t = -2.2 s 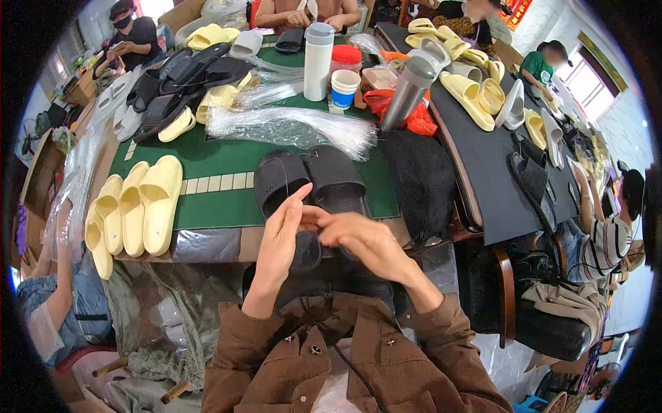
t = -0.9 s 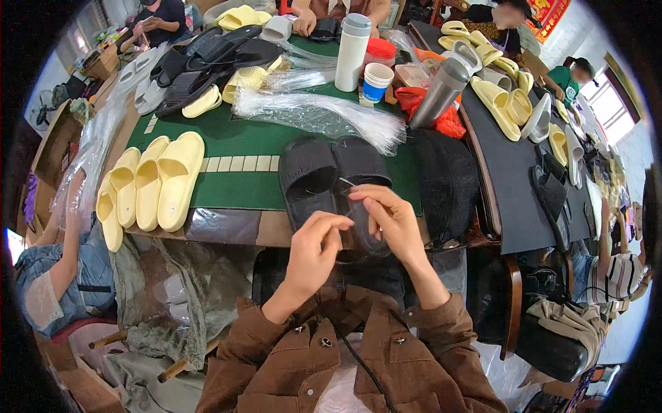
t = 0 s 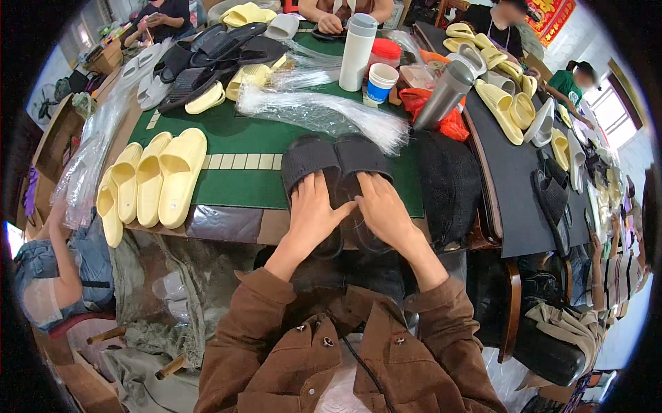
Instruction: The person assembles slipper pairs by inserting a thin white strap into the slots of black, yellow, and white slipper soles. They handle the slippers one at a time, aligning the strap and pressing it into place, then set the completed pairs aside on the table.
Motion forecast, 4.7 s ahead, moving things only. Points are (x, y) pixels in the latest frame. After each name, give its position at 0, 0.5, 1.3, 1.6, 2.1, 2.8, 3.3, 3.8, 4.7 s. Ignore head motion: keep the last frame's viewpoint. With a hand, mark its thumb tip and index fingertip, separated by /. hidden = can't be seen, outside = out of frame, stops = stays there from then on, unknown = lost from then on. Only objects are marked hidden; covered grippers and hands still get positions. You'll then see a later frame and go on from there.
black slipper (right foot): (365, 188) (367, 189) (362, 195) (362, 196) (361, 202) stops
thin white plastic tie: (343, 219) (348, 206) hidden hidden (364, 162) (340, 141) (341, 147) (340, 147) (336, 142)
left hand: (350, 205)/(317, 167) (347, 200)/(328, 171) (350, 194)/(327, 175) (342, 188)/(327, 180) (346, 182)/(329, 178) (347, 186)/(329, 179) (348, 196)/(334, 176) (339, 132)/(339, 125) (330, 127)/(327, 127)
right hand: (361, 199)/(362, 175) (359, 187)/(360, 180) (343, 181)/(345, 186) (346, 194)/(348, 184) (385, 145)/(384, 141) (338, 124)/(335, 118) (345, 121)/(340, 129) (345, 127)/(342, 131) (344, 135)/(339, 129)

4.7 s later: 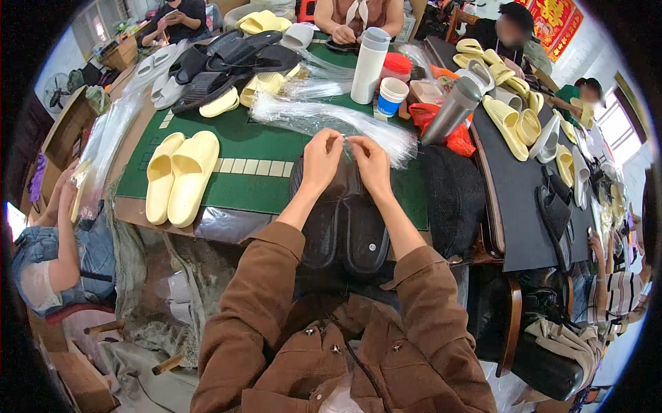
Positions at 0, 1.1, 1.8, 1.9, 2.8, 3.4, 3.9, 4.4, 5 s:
black slipper (left foot): (319, 209) (319, 209) (319, 209) (319, 209) (319, 209) (319, 209) (319, 209) (316, 198) (257, 192)
black slipper (right foot): (365, 214) (365, 214) (365, 214) (365, 214) (365, 214) (365, 214) (365, 214) (371, 211) (311, 199)
black slipper (left foot): (554, 223) (554, 223) (554, 223) (554, 223) (549, 218) (508, 230) (523, 219) stops
black slipper (right foot): (560, 192) (560, 192) (560, 192) (560, 192) (560, 192) (560, 192) (560, 192) (532, 192) (532, 191)
thin white plastic tie: (346, 153) (341, 155) (350, 153) (349, 153) (350, 156) (355, 156) (355, 152) (354, 194) hidden
left hand: (341, 138)/(339, 138) (339, 147)/(342, 140) (343, 145)/(346, 142) (343, 145)/(346, 142) (340, 146)/(341, 145) (341, 146)/(343, 145) (340, 143)/(343, 141) (346, 223)/(349, 199) (285, 213)/(281, 185)
right hand: (354, 146)/(350, 140) (344, 146)/(343, 131) (370, 133)/(364, 130) (376, 131)/(367, 130) (566, 215)/(561, 214) (528, 229)/(519, 236) (550, 215)/(542, 211) (541, 215)/(548, 200) (544, 216)/(544, 204)

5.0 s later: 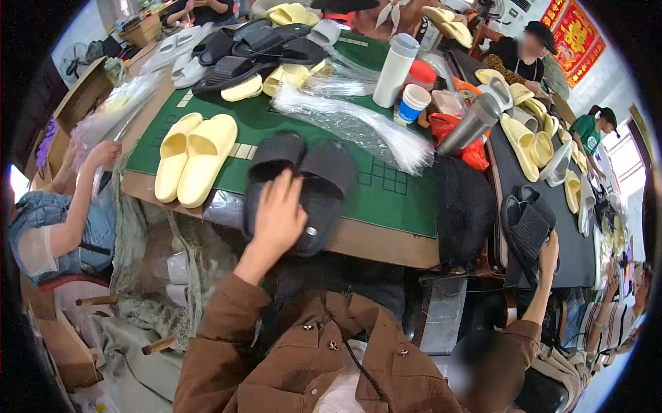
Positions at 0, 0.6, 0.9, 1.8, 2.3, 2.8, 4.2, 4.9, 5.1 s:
black slipper (left foot): (271, 182) (184, 155) stops
black slipper (right foot): (324, 194) (222, 156) stops
black slipper (left foot): (523, 235) (524, 235) (514, 241) (329, 197) stops
black slipper (right foot): (538, 212) (536, 211) (527, 222) (384, 211) stops
left hand: (296, 205)/(296, 177) (206, 163)/(205, 142) (209, 163)/(206, 146) (340, 194)/(333, 161) (357, 186)/(365, 162) (361, 194)/(368, 171) (368, 193)/(375, 170) (369, 192)/(375, 169) (369, 191)/(372, 158)
right hand: (547, 237)/(548, 225) (544, 238)/(547, 228) (530, 242)/(530, 236) (412, 200)/(410, 185) (559, 121)/(546, 93) (414, 166)/(409, 161) (423, 165)/(418, 164) (416, 166)/(413, 158) (413, 167)/(407, 158)

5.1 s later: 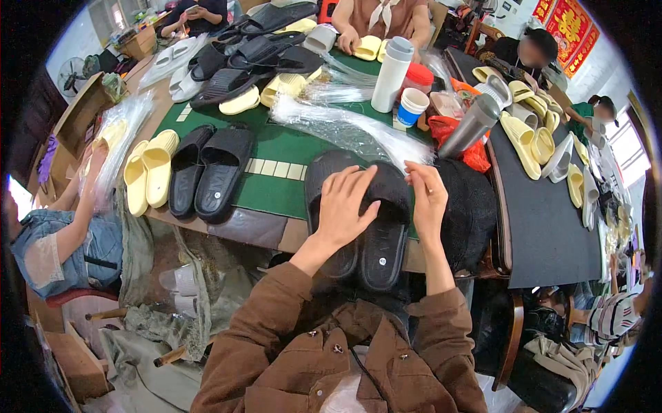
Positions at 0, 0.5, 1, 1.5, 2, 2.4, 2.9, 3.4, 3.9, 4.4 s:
thin white plastic tie: (398, 170) (357, 243) (363, 290) (361, 259) (367, 237) (371, 225) (377, 211) (382, 197) (360, 175) (359, 167)
left hand: (371, 200)/(372, 167) (350, 203)/(365, 199) (346, 251)/(360, 255) (352, 220)/(344, 195) (376, 226)/(353, 182) (366, 205)/(353, 194) (375, 204)/(355, 188) (374, 205)/(355, 189) (374, 208)/(355, 191) (377, 217)/(360, 200)
right hand: (414, 174)/(407, 165) (377, 290)/(367, 291) (399, 249)/(394, 233) (381, 226)/(386, 206) (370, 198)/(370, 206) (371, 198)/(371, 206) (380, 234)/(388, 206) (392, 155)/(393, 150) (345, 148)/(352, 151) (364, 152)/(364, 156)

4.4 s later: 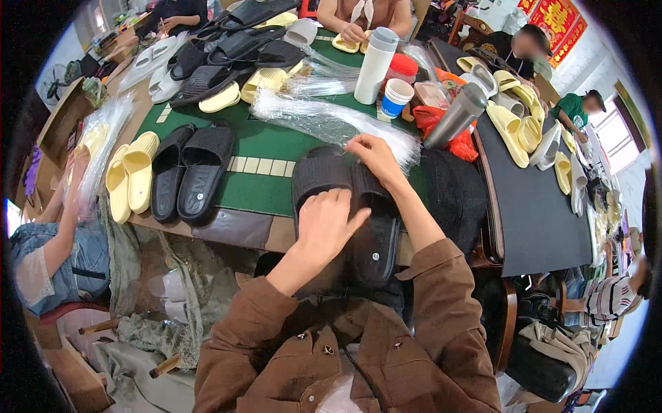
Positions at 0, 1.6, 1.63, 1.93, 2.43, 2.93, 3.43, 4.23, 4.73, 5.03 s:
yellow slipper (left foot): (507, 133) (507, 133) (507, 133) (507, 133) (507, 133) (507, 133) (507, 133) (506, 132) (512, 143) (518, 192)
thin white plastic tie: (344, 160) (352, 184) (353, 184) (352, 183) (351, 177) (358, 159) (347, 154) (354, 166) stops
left hand: (365, 211)/(347, 195) (349, 150)/(348, 146) (349, 150)/(348, 146) (348, 150)/(349, 145) (346, 147)/(346, 143) (335, 150)/(337, 143) (330, 150)/(333, 136) (374, 205)/(386, 176) (362, 207)/(379, 186) (367, 205)/(380, 185)
right hand: (349, 145)/(349, 149) (358, 147)/(353, 144) (358, 147)/(353, 144) (357, 146)/(353, 139) (367, 140)/(363, 135) (401, 132)/(389, 133) (510, 160)/(500, 159) (511, 159)/(526, 154) (516, 170)/(525, 168) (527, 233)/(535, 222)

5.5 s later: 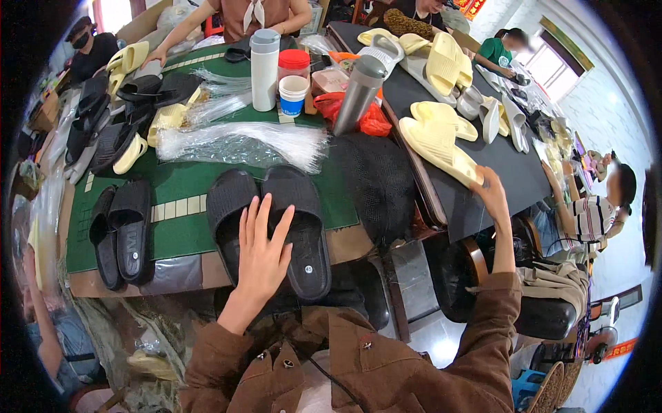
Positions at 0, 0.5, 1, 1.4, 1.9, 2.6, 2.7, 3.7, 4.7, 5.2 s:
black slipper (left foot): (238, 233) (238, 233) (240, 232) (167, 231) (114, 230) (107, 235) stops
black slipper (right foot): (299, 231) (299, 231) (298, 227) (219, 231) (149, 224) (136, 235) stops
yellow slipper (left foot): (440, 151) (428, 142) (436, 162) (439, 164) (441, 166) (268, 229) (264, 230) (246, 236) stops
yellow slipper (right foot): (447, 120) (428, 116) (448, 140) (451, 143) (453, 142) (307, 199) (300, 201) (295, 224) stops
thin white plastic tie: (263, 183) (263, 183) (279, 227) hidden hidden hidden hidden hidden hidden hidden
left hand: (285, 244)/(290, 208) (290, 272)/(284, 235) (291, 245)/(278, 218) (199, 247)/(195, 223) (132, 236)/(129, 215) (193, 227)/(195, 212) (200, 226)/(201, 212) (278, 222)/(280, 196) (278, 225)/(281, 198) (279, 227)/(284, 201)
right hand: (476, 184)/(479, 165) (441, 128)/(441, 122) (452, 146)/(461, 154) (455, 152)/(460, 153) (452, 156)/(461, 162) (308, 204)/(318, 210) (296, 208)/(308, 215) (434, 70)/(423, 60) (305, 162)/(306, 163) (306, 161)/(307, 161)

